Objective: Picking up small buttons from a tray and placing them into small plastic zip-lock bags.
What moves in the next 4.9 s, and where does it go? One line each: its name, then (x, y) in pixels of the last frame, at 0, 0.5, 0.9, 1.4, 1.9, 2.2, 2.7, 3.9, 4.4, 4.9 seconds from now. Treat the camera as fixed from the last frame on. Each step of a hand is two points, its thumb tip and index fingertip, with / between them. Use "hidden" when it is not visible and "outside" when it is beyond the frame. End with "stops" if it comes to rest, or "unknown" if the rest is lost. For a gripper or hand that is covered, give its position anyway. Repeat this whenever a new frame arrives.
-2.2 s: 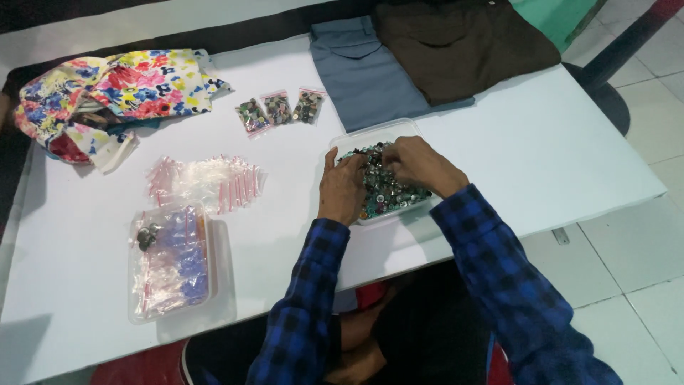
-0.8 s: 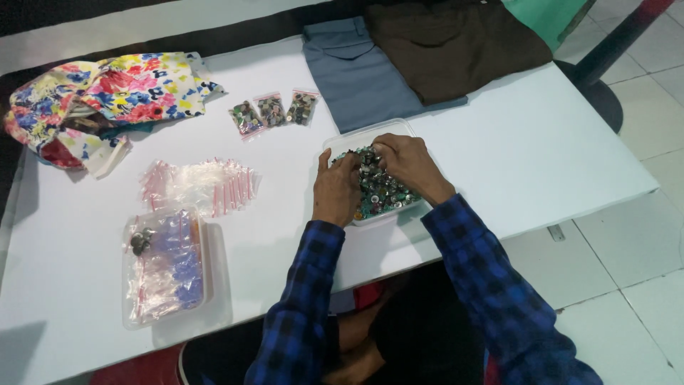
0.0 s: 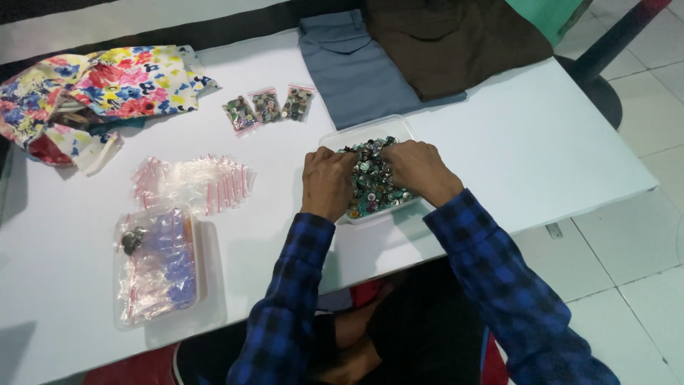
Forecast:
left hand: (348, 167)/(356, 163) (340, 161)/(348, 156) (344, 163)/(355, 156) (343, 163)/(349, 157) (349, 171)/(353, 163) (345, 171)/(349, 156) (345, 171)/(348, 155) (336, 161)/(341, 156) stops
right hand: (395, 166)/(385, 162) (392, 165)/(370, 167) (388, 158)/(361, 155) (389, 152)/(367, 146) (387, 176)/(366, 181) (391, 154)/(382, 163) (393, 151)/(378, 152) (386, 169)/(373, 168) (378, 163)/(365, 162) (360, 160)/(353, 154)

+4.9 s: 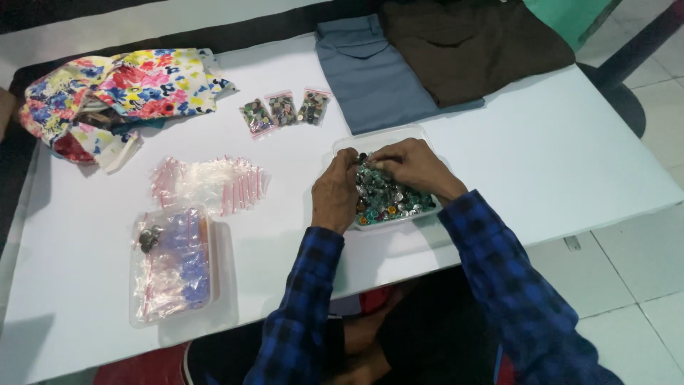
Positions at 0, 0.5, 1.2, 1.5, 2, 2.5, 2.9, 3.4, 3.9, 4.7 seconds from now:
left hand: (351, 168)/(356, 158) (355, 167)/(362, 159) (352, 169)/(356, 160) (351, 170)/(356, 161) (353, 168)/(358, 159) (354, 167)/(357, 159) (354, 169)/(359, 161) (355, 168)/(360, 160) (359, 167)/(362, 162) (289, 206)/(288, 203)
right hand: (375, 166)/(368, 160) (377, 161)/(369, 154) (376, 193)/(371, 185) (375, 190)/(369, 184) (371, 180)/(368, 170) (381, 185)/(368, 183) (374, 169)/(372, 165) (376, 170)/(371, 165) (379, 163)/(377, 157) (309, 203)/(306, 205)

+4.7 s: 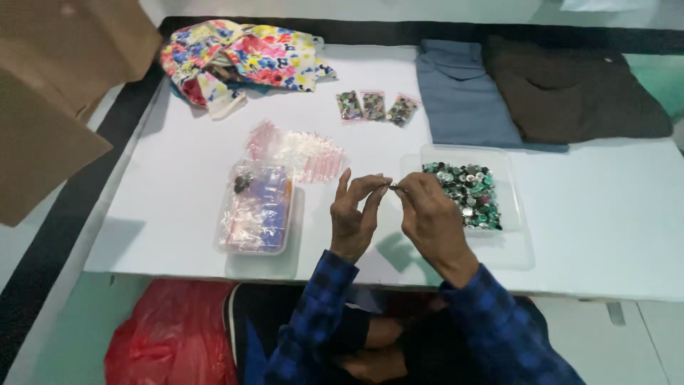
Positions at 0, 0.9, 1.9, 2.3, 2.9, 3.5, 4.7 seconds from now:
small dark round button: (387, 186) (349, 212) (348, 209) (365, 209) stops
small dark round button: (394, 187) (358, 207) (358, 209) (363, 211) (370, 215) stops
left hand: (385, 187)/(387, 185) (352, 214)/(349, 210) (353, 213)/(349, 207) (367, 217)/(359, 198) (439, 198)/(451, 193) (457, 190)/(457, 174) (456, 188)/(463, 185)
right hand: (401, 190)/(398, 191) (361, 214)/(365, 202) (363, 216)/(364, 198) (384, 227)/(382, 208) (466, 212)/(467, 208) (471, 181)/(469, 176) (484, 194)/(479, 200)

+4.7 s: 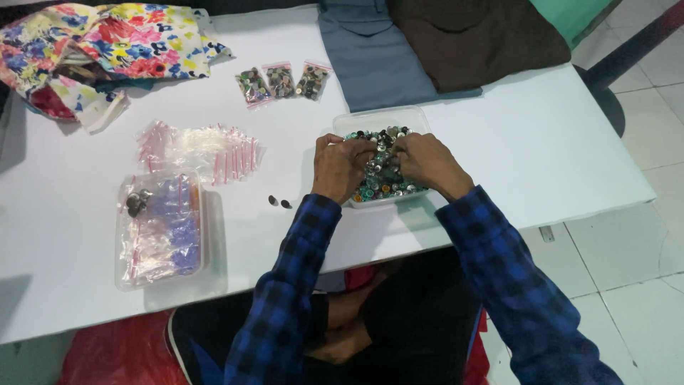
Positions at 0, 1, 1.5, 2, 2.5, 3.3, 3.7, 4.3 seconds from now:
small button: hidden hidden hidden hidden hidden hidden (361, 141) (272, 210)
small button: hidden hidden hidden hidden hidden hidden (368, 142) (288, 212)
left hand: (371, 154)/(377, 149) (369, 151)/(379, 146) (368, 152)/(377, 144) (362, 146)/(366, 141) (362, 147)/(366, 144) (368, 146)/(370, 142) (356, 146)/(359, 144) (270, 212)/(269, 211)
right hand: (399, 154)/(397, 161) (387, 155)/(386, 153) (393, 152)/(391, 146) (392, 161)/(373, 161) (398, 143)/(389, 139) (382, 141)/(378, 136) (370, 145)/(366, 140) (294, 212)/(292, 207)

